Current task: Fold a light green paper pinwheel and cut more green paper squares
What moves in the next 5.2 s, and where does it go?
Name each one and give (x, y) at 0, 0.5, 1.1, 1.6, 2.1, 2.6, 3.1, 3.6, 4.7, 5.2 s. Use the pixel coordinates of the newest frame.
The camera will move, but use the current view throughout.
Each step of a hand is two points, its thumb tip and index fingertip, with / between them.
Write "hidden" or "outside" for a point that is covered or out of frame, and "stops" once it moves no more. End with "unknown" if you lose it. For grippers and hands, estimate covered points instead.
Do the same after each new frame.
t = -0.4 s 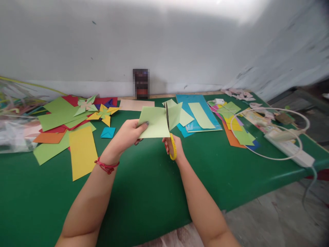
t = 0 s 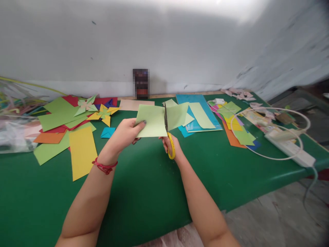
creased light green paper sheet: (152, 121) (153, 124) (154, 125) (155, 124) (157, 126) (159, 125) (160, 126) (158, 124) (157, 124) (155, 123)
small light green paper square: (177, 116) (172, 114) (178, 116) (181, 120) (181, 120) (180, 117) (181, 117) (181, 118) (180, 118) (168, 133)
left hand: (147, 124)/(141, 132) (147, 126)/(140, 136) (150, 128)/(141, 136) (150, 126)/(143, 135) (153, 128)/(146, 136) (155, 127)/(149, 136) (156, 128)/(150, 137) (153, 127)/(148, 135) (153, 127)/(147, 135) (151, 126)/(145, 133)
right hand: (163, 135)/(160, 139) (163, 135)/(161, 141) (163, 135)/(167, 142) stops

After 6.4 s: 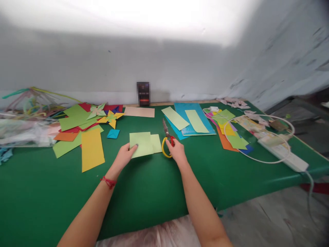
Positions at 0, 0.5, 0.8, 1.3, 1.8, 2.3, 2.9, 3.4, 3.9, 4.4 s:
scissors with red and yellow handles: (167, 138) (180, 138) (184, 140) stops
creased light green paper sheet: (141, 144) (142, 144) (145, 146) (149, 143) (149, 142) (148, 143) (153, 141) (151, 146) (153, 137) (150, 139)
left hand: (139, 145)/(139, 147) (138, 146)/(140, 146) (141, 147)/(143, 146) (138, 147)/(137, 148) (140, 146)/(138, 148) (139, 145)/(138, 147) (137, 144)/(141, 144) (142, 148)/(142, 138) (141, 145)/(144, 144) (139, 146)/(138, 149)
right hand: (168, 140)/(169, 144) (176, 134)/(175, 137) (154, 146)/(155, 148) (156, 144)/(160, 147) (158, 141)/(160, 146) (159, 140)/(162, 146) (162, 139)/(162, 143) (165, 136)/(165, 138) (169, 135)/(170, 137) (177, 139)/(177, 133)

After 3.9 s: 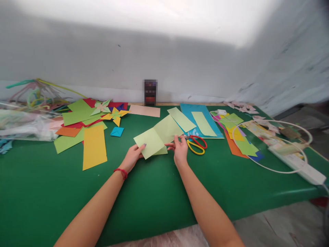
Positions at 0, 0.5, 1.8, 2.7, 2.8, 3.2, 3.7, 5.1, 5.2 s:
scissors with red and yellow handles: (193, 143) (193, 141) (174, 133) (158, 144) (157, 144) (159, 142) stops
creased light green paper sheet: (159, 137) (155, 139) (152, 137) (136, 104) (132, 101) (150, 113) (153, 114) stops
left hand: (146, 145)/(149, 144) (144, 146)/(143, 149) (140, 142)/(140, 144) (121, 107)/(121, 116) (118, 106)/(119, 114) (133, 114)/(133, 123) (137, 115)/(136, 125) stops
right hand: (176, 136)/(177, 138) (185, 140)/(184, 134) (167, 132)/(170, 136) (155, 143)/(151, 148) (153, 145)/(151, 149) (155, 142)/(154, 149) stops

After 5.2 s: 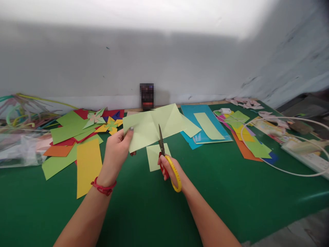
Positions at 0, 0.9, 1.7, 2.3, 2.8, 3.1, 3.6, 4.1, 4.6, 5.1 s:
right hand: (161, 156)/(160, 164) (161, 156)/(159, 165) (161, 156)/(161, 166) (159, 158)/(162, 166) (160, 158)/(165, 165) (160, 158)/(165, 165) stops

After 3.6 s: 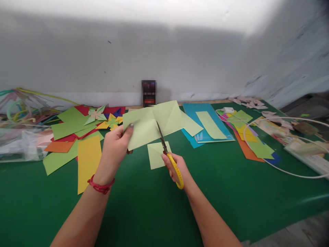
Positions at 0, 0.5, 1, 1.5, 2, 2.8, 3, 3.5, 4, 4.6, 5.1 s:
creased light green paper sheet: (155, 124) (154, 124) (154, 124) (154, 124) (157, 128) (163, 130) stops
left hand: (135, 127)/(134, 139) (134, 127)/(133, 138) (134, 127)/(132, 139) (132, 127)/(131, 139) (137, 130)/(132, 142) (142, 132)/(137, 145) stops

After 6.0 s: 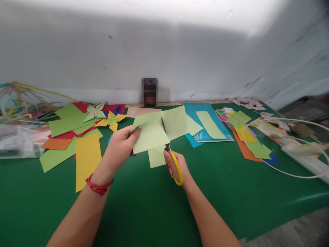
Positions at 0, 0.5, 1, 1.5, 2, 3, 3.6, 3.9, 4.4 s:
creased light green paper sheet: (161, 128) (160, 129) (160, 133) (161, 137) (162, 138) (162, 138) (161, 138) stops
left hand: (142, 129)/(139, 141) (141, 129)/(140, 141) (144, 132)/(140, 144) (148, 135)/(141, 148) (149, 137)/(142, 149) (150, 137)/(144, 149) stops
right hand: (164, 152)/(170, 162) (163, 154)/(163, 160) (163, 156)/(158, 155) (159, 157)/(162, 158) (164, 152)/(165, 159) (166, 152)/(165, 160) (165, 152)/(166, 161) (164, 153)/(167, 162) (164, 153)/(170, 165)

